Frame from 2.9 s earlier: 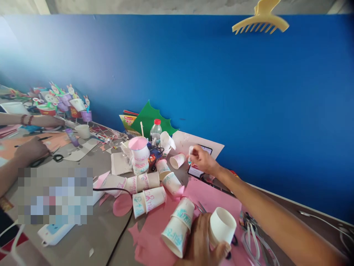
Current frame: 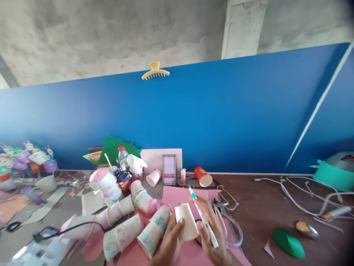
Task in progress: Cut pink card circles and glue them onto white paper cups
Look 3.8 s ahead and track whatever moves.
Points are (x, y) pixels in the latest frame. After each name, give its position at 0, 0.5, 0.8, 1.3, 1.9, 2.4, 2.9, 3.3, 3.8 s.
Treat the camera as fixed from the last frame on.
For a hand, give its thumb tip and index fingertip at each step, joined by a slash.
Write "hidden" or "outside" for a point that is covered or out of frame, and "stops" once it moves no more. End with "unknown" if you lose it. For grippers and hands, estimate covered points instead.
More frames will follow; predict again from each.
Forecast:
white marker with teal tip: (203, 217) (206, 225) (206, 227) (206, 232) stops
right hand: (200, 224)/(196, 202) (199, 213)/(194, 213) (199, 218)/(194, 216) (195, 222)/(191, 218) (194, 220)/(192, 219) (194, 220)/(191, 220) stops

